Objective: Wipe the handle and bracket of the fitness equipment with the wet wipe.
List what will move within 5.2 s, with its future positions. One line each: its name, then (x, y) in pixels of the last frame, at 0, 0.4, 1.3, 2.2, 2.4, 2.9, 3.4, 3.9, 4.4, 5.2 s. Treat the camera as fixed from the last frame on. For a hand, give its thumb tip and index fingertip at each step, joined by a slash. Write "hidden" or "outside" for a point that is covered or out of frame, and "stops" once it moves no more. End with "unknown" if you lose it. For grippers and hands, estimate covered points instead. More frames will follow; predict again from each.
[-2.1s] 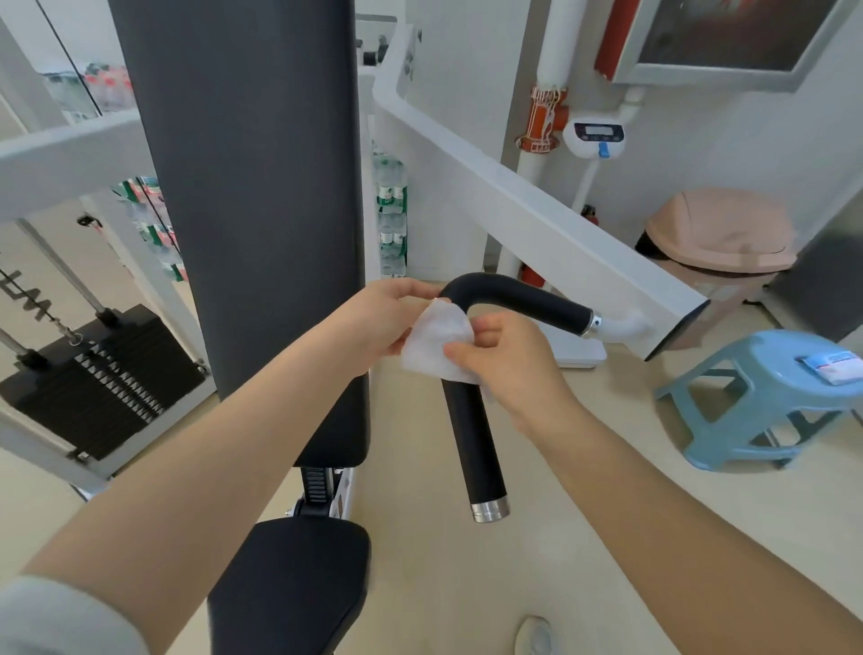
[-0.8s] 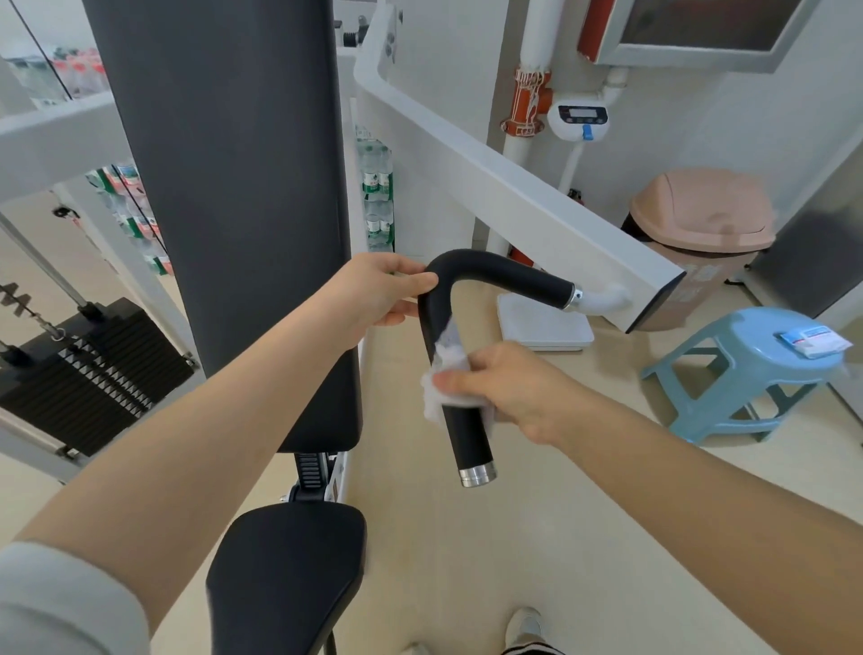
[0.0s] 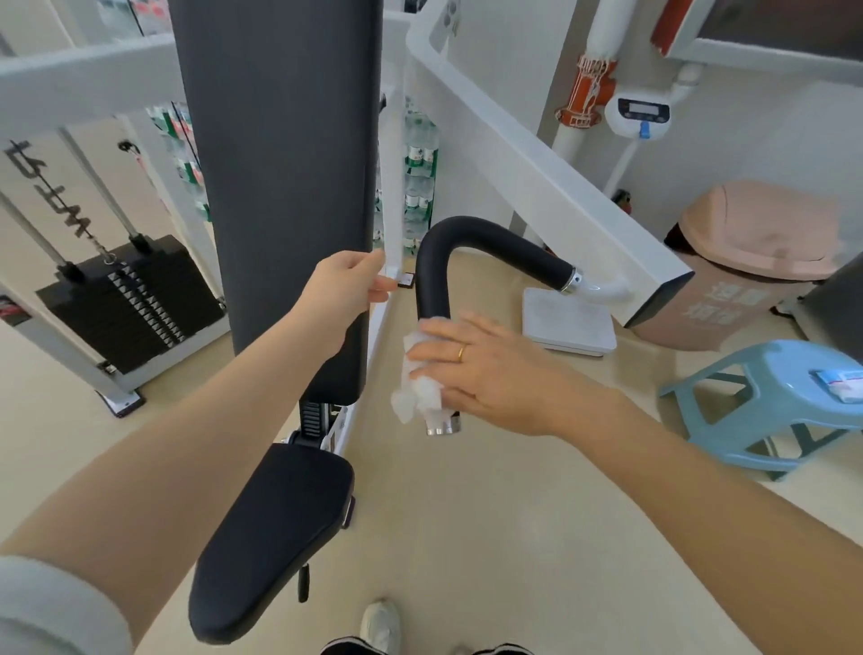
white wet wipe: (418, 390) (417, 420) (448, 246) (485, 256) (470, 236) (518, 265) (454, 237) (429, 284) (464, 277) (461, 300)
left hand: (381, 249)/(386, 255) (366, 275)/(377, 283) (428, 226)/(431, 221) (467, 238)/(453, 214) (466, 234)/(454, 221) (456, 243)/(450, 218) (427, 231)/(430, 210) (378, 246)/(392, 227) (432, 280)/(429, 233) (435, 284)/(431, 235)
right hand: (432, 389)/(415, 375) (423, 405)/(440, 401) (486, 255)/(446, 208) (514, 268)/(527, 217) (459, 248)/(474, 214) (548, 301)/(546, 268) (492, 244)/(470, 223) (438, 345)/(423, 354) (469, 258)/(449, 259) (455, 290)/(427, 290)

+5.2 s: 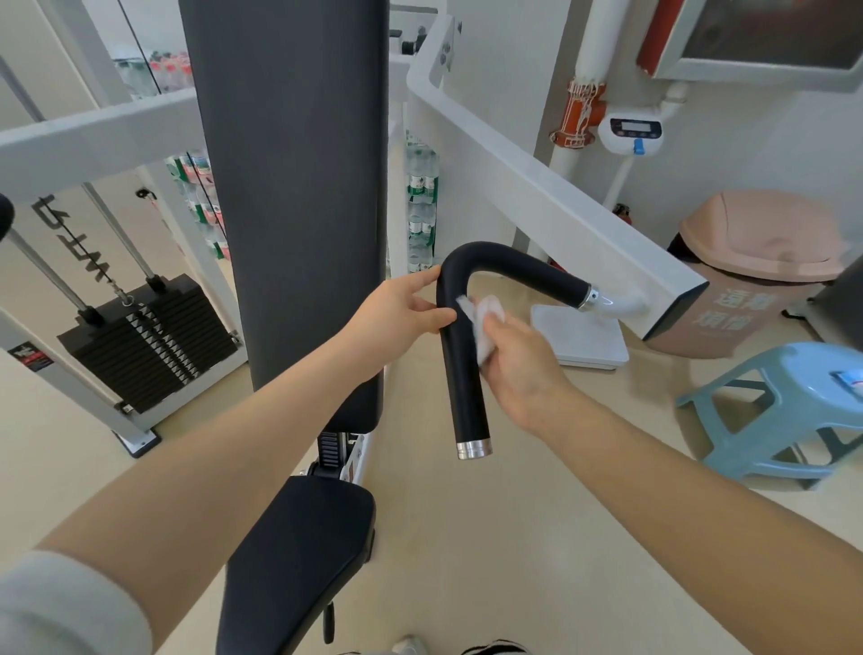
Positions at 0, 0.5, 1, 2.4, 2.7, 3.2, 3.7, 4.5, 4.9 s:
white wet wipe: (483, 323) (449, 426) (336, 588) outside outside outside outside outside outside
left hand: (457, 308)/(449, 261) (397, 334)/(422, 324) (324, 543)/(332, 536) outside outside outside outside outside outside
right hand: (476, 313)/(449, 314) (464, 482)/(454, 483) (322, 495)/(277, 506) outside outside outside outside outside outside

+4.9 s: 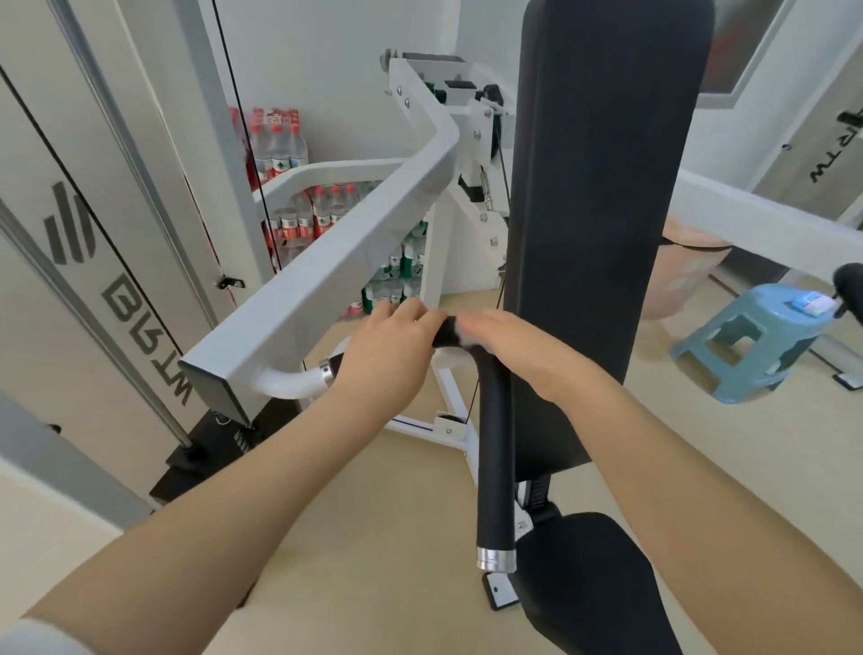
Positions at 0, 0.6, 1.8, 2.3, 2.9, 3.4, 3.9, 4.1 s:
white wet wipe: (462, 332) (466, 388) (504, 395) (508, 387) (482, 530) (500, 430) (520, 378) (480, 329)
left hand: (427, 332)/(442, 300) (424, 336)/(434, 305) (492, 389)/(476, 365) (502, 397)/(492, 379) (485, 423)/(473, 388) (469, 430)/(469, 393) (448, 390)/(464, 359) (462, 384)/(492, 379)
right hand: (452, 318)/(444, 333) (497, 405)/(470, 398) (515, 385)/(497, 360) (507, 383)/(481, 389) (496, 529)/(483, 546) (483, 430)/(490, 430) (501, 365)/(485, 368) (478, 326)/(467, 301)

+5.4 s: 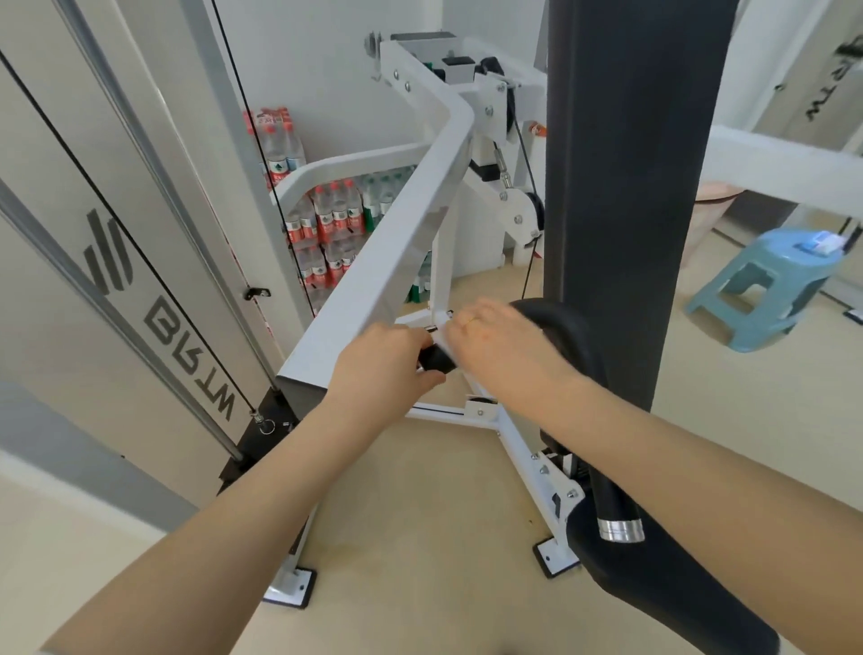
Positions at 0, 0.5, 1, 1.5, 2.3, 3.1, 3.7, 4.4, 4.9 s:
white wet wipe: (442, 338) (430, 327) (525, 313) (591, 326) (527, 314) (568, 364) (583, 546) (610, 412) (596, 504)
left hand: (440, 360)/(427, 351) (437, 372)/(421, 316) (433, 368)/(418, 330) (484, 327)/(490, 294) (473, 343)/(482, 308) (472, 348)/(477, 321) (557, 388)/(559, 373) (601, 425)/(576, 361) (600, 433)/(558, 387)
right hand: (473, 348)/(459, 341) (466, 349)/(445, 330) (521, 330)/(525, 301) (572, 313)/(546, 329) (551, 319)/(528, 308) (582, 380)/(572, 379) (619, 528)/(596, 542) (614, 414)/(562, 386) (611, 509)/(558, 476)

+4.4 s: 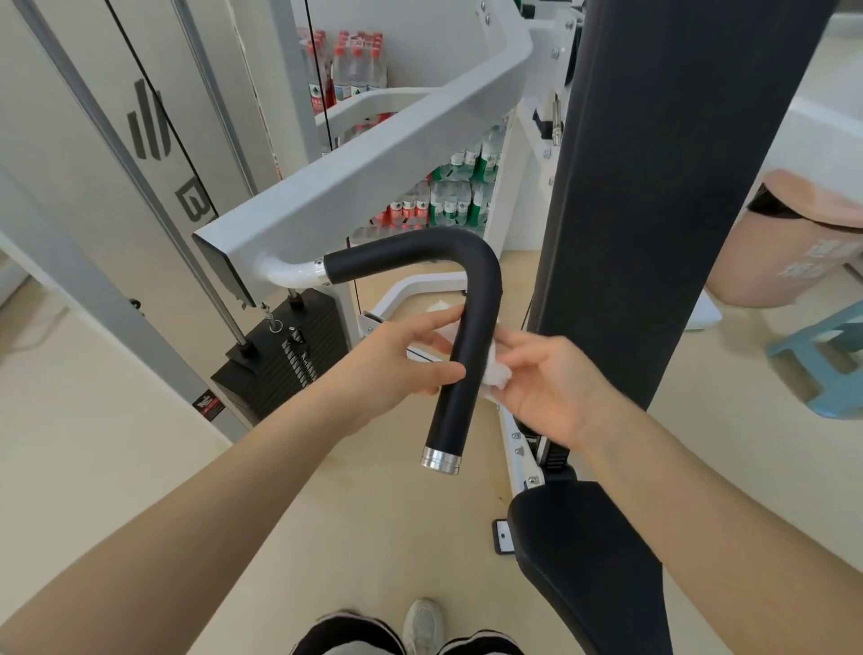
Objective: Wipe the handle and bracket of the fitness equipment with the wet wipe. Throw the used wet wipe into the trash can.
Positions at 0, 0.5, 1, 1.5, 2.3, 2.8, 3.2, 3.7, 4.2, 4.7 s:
white wet wipe: (491, 362) (444, 441) (477, 606) outside outside outside outside outside outside (829, 203)
pink trash can swing lid: (818, 199) (818, 199) (818, 199) (818, 199) (818, 199) (818, 199) (818, 199) (818, 199) (818, 199) (836, 183)
left hand: (465, 366)/(470, 300) (458, 372)/(448, 323) (472, 584)/(477, 553) outside outside outside outside outside outside (814, 196)/(822, 192)
right hand: (492, 363)/(453, 323) (454, 450)/(419, 406) (503, 628)/(472, 581) outside outside outside outside outside outside (849, 207)/(839, 212)

